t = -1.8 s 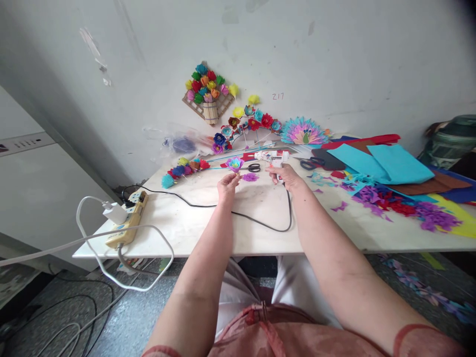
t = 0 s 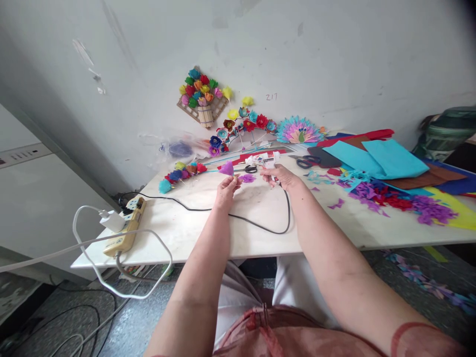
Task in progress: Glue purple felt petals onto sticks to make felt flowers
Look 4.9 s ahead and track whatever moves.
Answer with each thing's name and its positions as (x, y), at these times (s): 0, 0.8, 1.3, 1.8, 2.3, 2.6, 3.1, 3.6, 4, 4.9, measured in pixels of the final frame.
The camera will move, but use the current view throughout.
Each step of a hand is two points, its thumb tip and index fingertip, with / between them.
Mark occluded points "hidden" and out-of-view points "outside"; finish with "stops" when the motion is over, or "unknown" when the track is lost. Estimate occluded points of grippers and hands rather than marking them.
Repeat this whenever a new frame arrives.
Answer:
white hot glue gun: (264, 159) (260, 162) (259, 163) (258, 163) (259, 162) (259, 162) (259, 162) (262, 159) (262, 171) (260, 188)

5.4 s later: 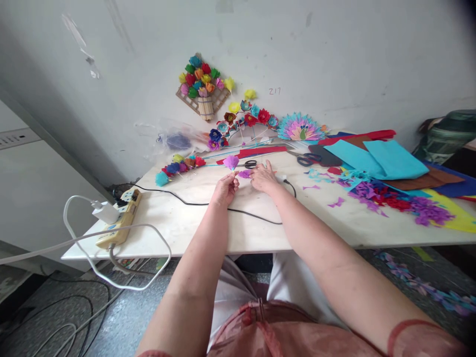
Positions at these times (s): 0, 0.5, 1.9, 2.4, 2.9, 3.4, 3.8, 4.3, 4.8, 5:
purple felt flower on a stick: (231, 163) (230, 162) (238, 163) (238, 163) (238, 163) (239, 163) stops
left hand: (236, 173)/(239, 172) (236, 173)/(238, 172) (242, 176)/(244, 175) (242, 176)/(244, 176) (241, 176)/(244, 176) (242, 176)/(244, 176) (245, 176)/(245, 178) stops

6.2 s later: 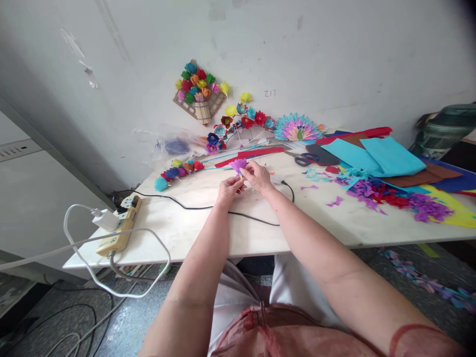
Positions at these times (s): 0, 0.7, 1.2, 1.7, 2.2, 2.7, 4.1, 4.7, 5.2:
white hot glue gun: (275, 179) (275, 179) (275, 179) (261, 178) (267, 170) (268, 151) (251, 162) stops
purple felt flower on a stick: (239, 166) (239, 166) (237, 165) (234, 165) (231, 165) (226, 167) stops
left hand: (245, 179)/(246, 181) (245, 178)/(242, 178) (242, 177)/(240, 177) (242, 176)/(239, 178) (240, 175)/(240, 178) (237, 176)/(237, 179) stops
right hand: (241, 169)/(244, 172) (246, 168)/(243, 170) (251, 166)/(245, 167) (267, 178)/(270, 171) (271, 176)/(272, 171) (261, 164)/(262, 165) (248, 175)/(256, 177) stops

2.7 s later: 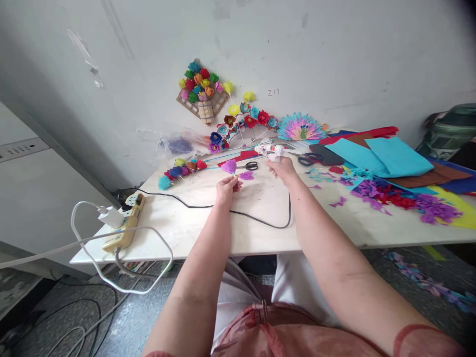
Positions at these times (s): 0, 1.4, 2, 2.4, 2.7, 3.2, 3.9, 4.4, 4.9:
white hot glue gun: (271, 151) (255, 161) stops
right hand: (264, 163)/(265, 164) (251, 175)/(259, 177) (253, 175)/(258, 176) (253, 174)/(258, 176) (253, 174)/(257, 174) (253, 173)/(256, 170) (251, 173)/(259, 175) stops

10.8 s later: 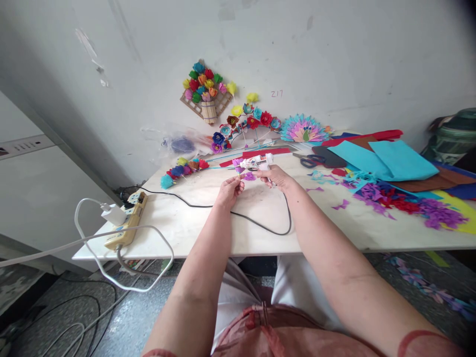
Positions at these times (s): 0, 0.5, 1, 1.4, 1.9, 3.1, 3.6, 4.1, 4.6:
white hot glue gun: (259, 162) (263, 158) (271, 151) (284, 149) (285, 149) (264, 163) stops
right hand: (252, 174)/(260, 176) (256, 169)/(261, 172) (261, 162)/(265, 166) (271, 154)/(276, 160) (272, 156)/(276, 160) (263, 178)/(264, 182) stops

